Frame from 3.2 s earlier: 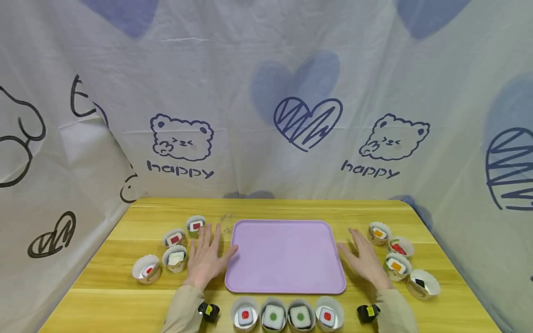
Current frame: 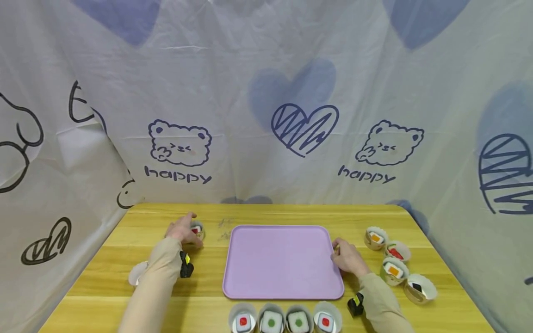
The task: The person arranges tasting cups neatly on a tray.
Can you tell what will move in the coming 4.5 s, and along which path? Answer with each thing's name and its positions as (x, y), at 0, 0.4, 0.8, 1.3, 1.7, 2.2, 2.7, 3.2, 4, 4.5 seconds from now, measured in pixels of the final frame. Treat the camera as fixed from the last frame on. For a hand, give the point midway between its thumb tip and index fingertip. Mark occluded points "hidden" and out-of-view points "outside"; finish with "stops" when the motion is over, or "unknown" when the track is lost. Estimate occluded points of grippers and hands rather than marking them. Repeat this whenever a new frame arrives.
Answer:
paper cup with red-square sushi: (196, 231) (196, 231) (196, 231) (195, 231) (196, 230) (204, 226) (214, 224) (225, 223) (241, 225) (246, 228)
left hand: (201, 227) (200, 228) (200, 229) (199, 229) (201, 227) (209, 223) (217, 221) (227, 219) (243, 221) (247, 224)

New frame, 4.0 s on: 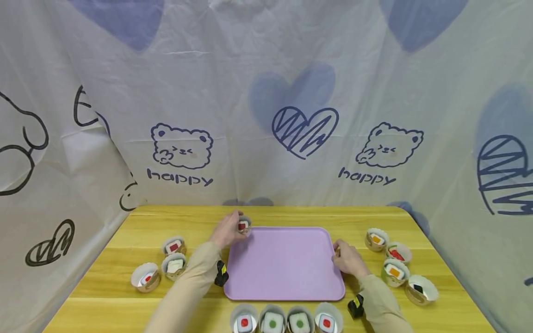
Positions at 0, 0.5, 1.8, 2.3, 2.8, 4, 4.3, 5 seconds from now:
left hand: (244, 223) (248, 225) (249, 229) (247, 228) (243, 229) (223, 223) (211, 222) (190, 225)

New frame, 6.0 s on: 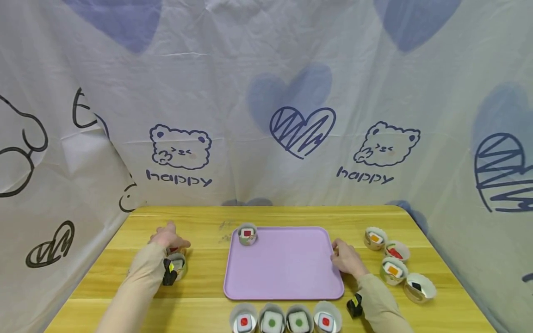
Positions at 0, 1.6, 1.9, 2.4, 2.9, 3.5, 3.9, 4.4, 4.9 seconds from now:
paper cup with red-square sushi: hidden hidden (176, 243) (177, 240) (184, 235) (195, 229) (205, 226) (219, 225) (231, 225)

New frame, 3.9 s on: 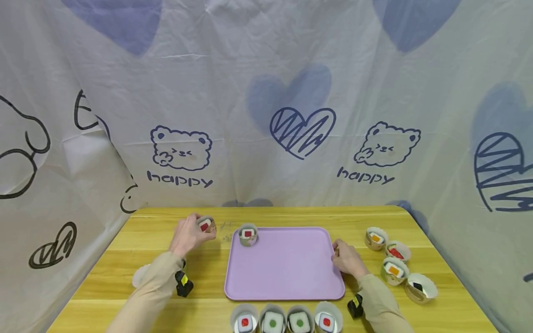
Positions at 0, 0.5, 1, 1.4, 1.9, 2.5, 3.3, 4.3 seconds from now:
paper cup with red-square sushi: (206, 227) (219, 226) (232, 225) (243, 225) (255, 223) (264, 224) (269, 229) (271, 233)
left hand: (210, 226) (224, 223) (236, 223) (246, 223) (258, 221) (268, 223) (270, 228) (272, 232)

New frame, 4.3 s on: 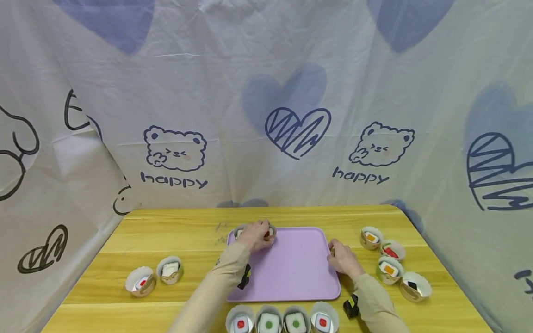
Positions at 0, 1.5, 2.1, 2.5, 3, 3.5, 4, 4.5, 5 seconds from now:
left hand: (268, 232) (269, 227) (269, 221) (258, 219) (233, 220) (206, 230) (189, 247) (185, 253) (184, 262)

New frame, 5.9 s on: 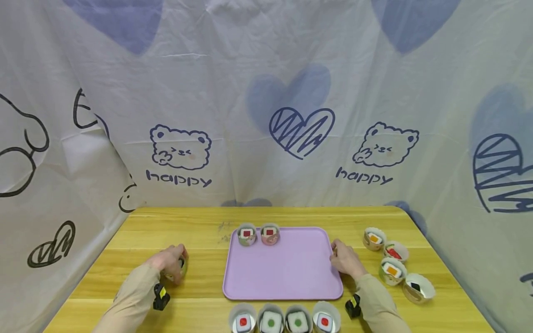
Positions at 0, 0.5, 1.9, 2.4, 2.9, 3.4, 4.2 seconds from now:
paper cup with white-topped sushi: (174, 266) (175, 266) (189, 252) (195, 249) (206, 246) (219, 241) (253, 230)
left hand: (186, 264) (185, 265) (198, 252) (203, 249) (213, 243) (225, 237) (257, 227)

